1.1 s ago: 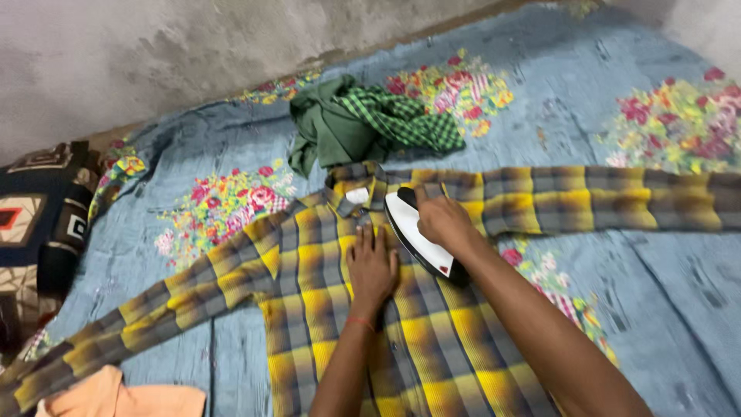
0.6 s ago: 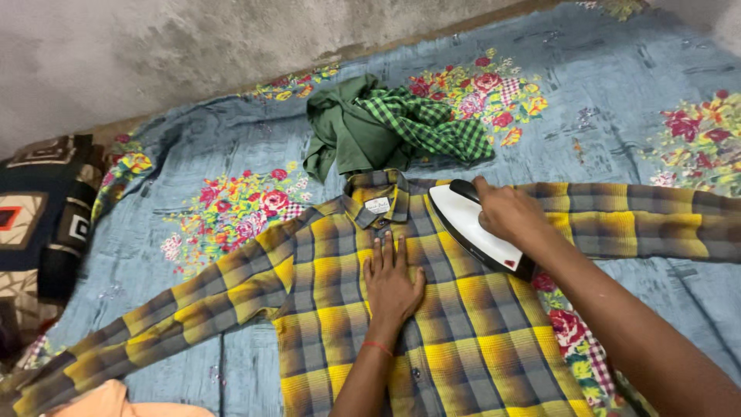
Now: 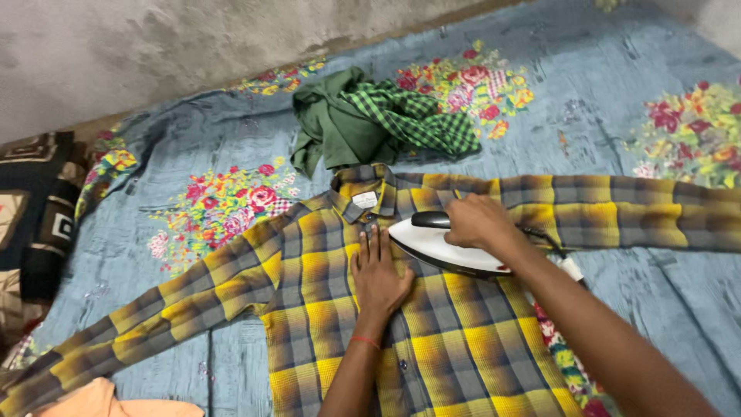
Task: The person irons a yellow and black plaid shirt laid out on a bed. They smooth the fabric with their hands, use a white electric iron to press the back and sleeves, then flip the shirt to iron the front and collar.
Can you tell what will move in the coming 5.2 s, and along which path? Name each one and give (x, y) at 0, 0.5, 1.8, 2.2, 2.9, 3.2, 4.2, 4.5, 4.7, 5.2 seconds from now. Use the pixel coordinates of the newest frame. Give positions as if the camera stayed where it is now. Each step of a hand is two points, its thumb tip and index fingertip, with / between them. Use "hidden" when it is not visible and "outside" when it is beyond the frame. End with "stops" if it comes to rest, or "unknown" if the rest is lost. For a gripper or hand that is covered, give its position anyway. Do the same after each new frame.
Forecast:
white electric iron: (452, 243) (468, 261) (469, 292) (458, 298) (478, 351) outside outside outside outside outside
left hand: (408, 267)/(381, 228) (419, 302)/(385, 268) (431, 339)/(396, 292) (449, 375)/(405, 330) outside/(418, 363) outside/(415, 378) outside/(409, 407) outside/(428, 404) outside/(446, 402) outside/(463, 403)
right hand: (453, 234)/(457, 223) (474, 253)/(475, 241) (478, 283)/(426, 259) (466, 285)/(418, 261) (488, 341)/(431, 313) (532, 408)/(469, 367) outside outside/(466, 398) outside outside/(594, 416)

